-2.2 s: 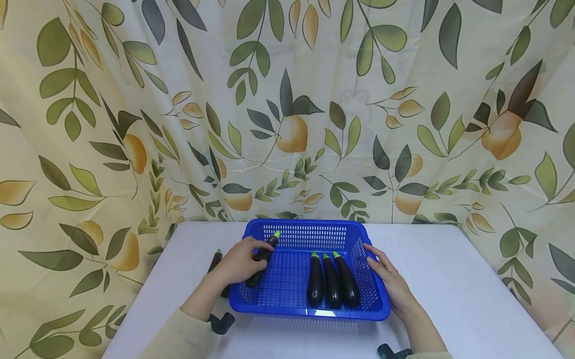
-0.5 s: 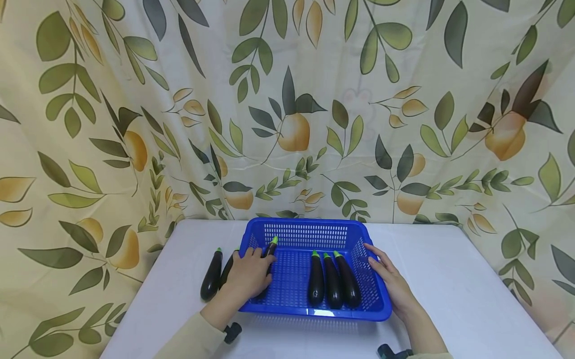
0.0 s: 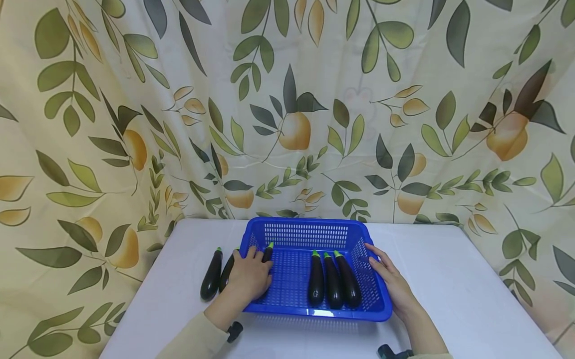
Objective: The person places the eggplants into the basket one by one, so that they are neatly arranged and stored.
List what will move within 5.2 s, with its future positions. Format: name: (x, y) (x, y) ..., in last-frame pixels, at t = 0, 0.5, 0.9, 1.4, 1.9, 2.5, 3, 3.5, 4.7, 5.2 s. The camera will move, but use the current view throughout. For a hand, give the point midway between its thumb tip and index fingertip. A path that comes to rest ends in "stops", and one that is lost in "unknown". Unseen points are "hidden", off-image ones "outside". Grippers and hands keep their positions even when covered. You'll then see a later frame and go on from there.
left hand: (282, 268) (282, 270) (283, 270) (287, 264) (288, 256) (278, 247) (263, 245) (246, 244) (230, 265) (231, 269)

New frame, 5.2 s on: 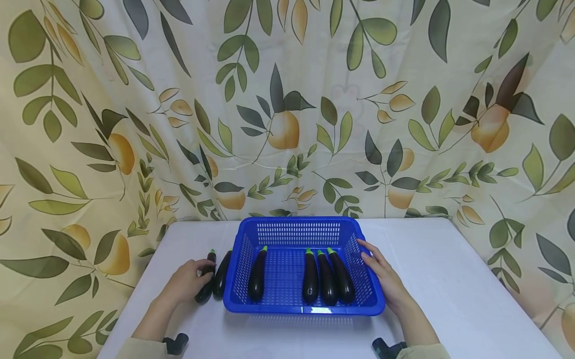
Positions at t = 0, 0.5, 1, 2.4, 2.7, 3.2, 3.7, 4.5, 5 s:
dark purple eggplant with green stem: (206, 277) (206, 275) (205, 269) (212, 253) (214, 253) (220, 249) (230, 246) (248, 248) (257, 251)
left hand: (224, 270) (224, 270) (224, 267) (230, 250) (233, 249) (239, 247) (249, 246) (266, 250) (275, 253)

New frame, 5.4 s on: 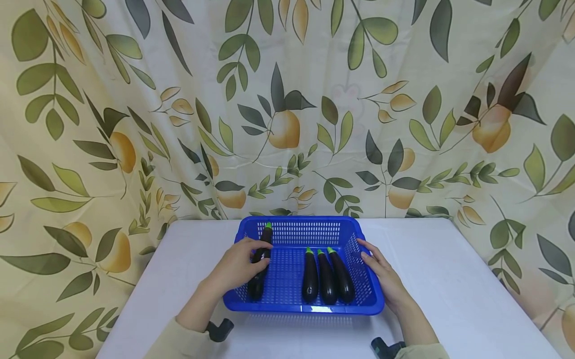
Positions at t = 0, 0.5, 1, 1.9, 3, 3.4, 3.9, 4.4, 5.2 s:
dark purple eggplant with green stem: (262, 251) (267, 254) (271, 259) (278, 264) (275, 269) (273, 272) stops
left hand: (281, 254) (285, 256) (290, 262) (295, 266) (294, 270) (293, 270) (291, 269) (291, 269) (291, 262)

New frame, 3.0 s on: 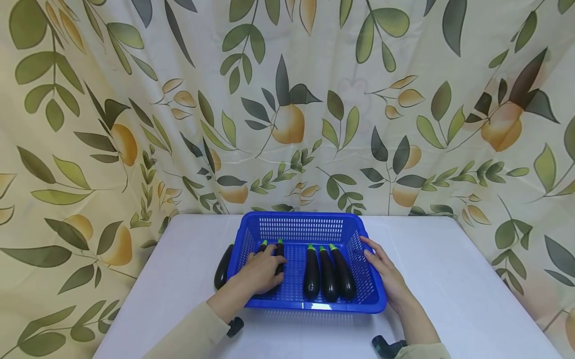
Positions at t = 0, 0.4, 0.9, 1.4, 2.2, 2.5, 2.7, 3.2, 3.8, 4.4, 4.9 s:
left hand: (296, 267) (295, 267) (293, 266) (293, 266) (293, 258) (295, 255) (294, 255) (285, 248) (268, 239) (246, 235) (241, 242)

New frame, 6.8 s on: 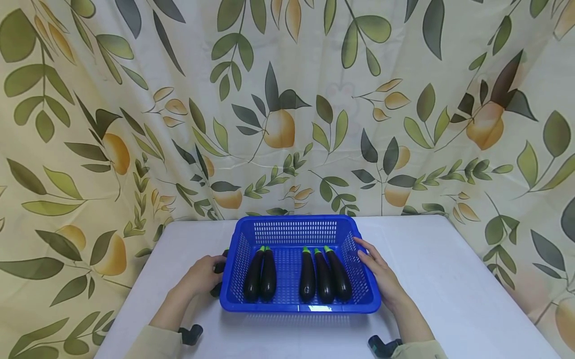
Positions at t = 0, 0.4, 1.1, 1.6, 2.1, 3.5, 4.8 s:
dark purple eggplant with green stem: (220, 273) (220, 272) (218, 264) (216, 257) (215, 252) (240, 248) (261, 249)
left hand: (237, 267) (236, 266) (236, 261) (234, 254) (234, 249) (259, 246) (278, 250)

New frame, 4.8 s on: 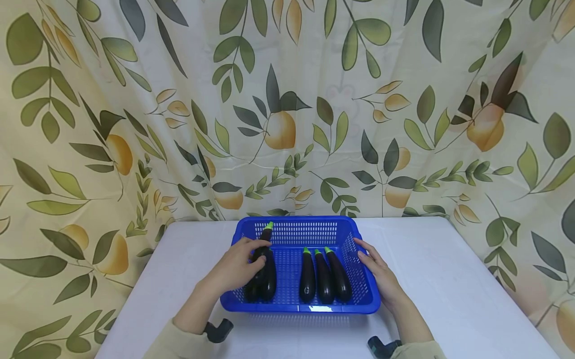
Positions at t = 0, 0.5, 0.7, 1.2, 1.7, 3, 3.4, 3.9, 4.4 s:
dark purple eggplant with green stem: (261, 249) (268, 252) (271, 255) (278, 258) (281, 263) (287, 269) (287, 272) stops
left hand: (279, 251) (285, 254) (288, 254) (294, 259) (299, 264) (305, 273) stops

